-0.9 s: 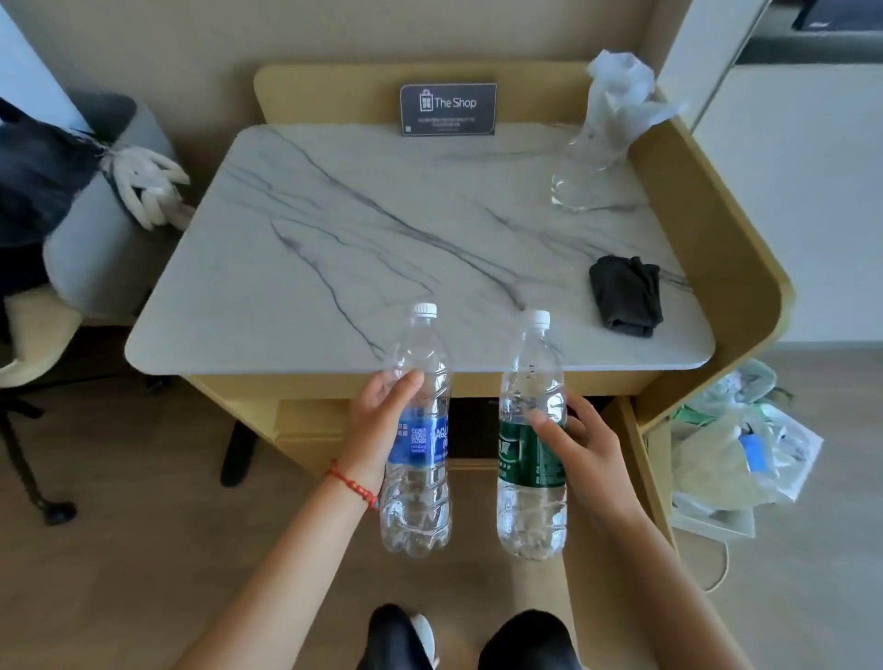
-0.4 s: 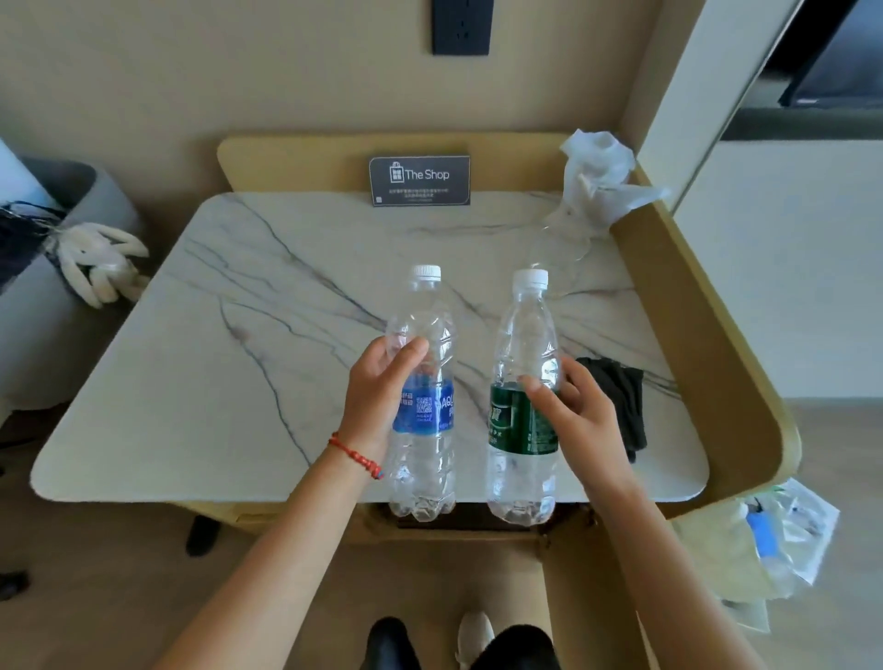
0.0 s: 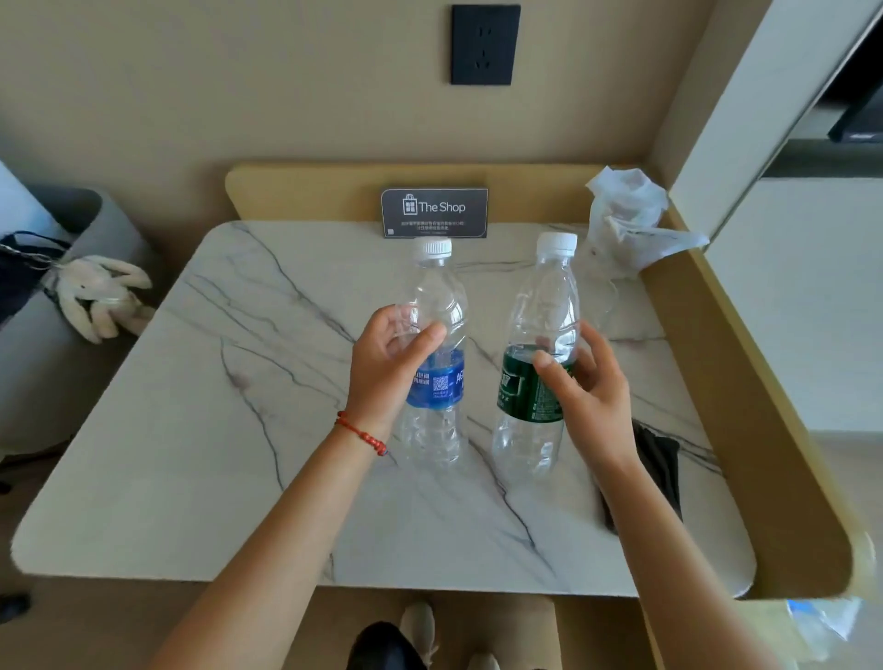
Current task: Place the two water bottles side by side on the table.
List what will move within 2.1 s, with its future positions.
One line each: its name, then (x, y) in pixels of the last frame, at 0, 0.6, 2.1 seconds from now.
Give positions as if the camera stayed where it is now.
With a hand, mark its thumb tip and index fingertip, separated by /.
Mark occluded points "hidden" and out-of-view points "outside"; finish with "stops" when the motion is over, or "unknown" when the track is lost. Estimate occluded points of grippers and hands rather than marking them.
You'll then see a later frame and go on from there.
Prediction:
clear water bottle with blue label: (433, 366) (410, 296) (452, 255)
clear water bottle with green label: (535, 367) (506, 310) (517, 255)
left hand: (443, 330)/(426, 313) (425, 300)/(404, 263) (463, 298)/(441, 269)
right hand: (531, 358)/(561, 320) (487, 327)/(537, 285) (493, 292)/(528, 259)

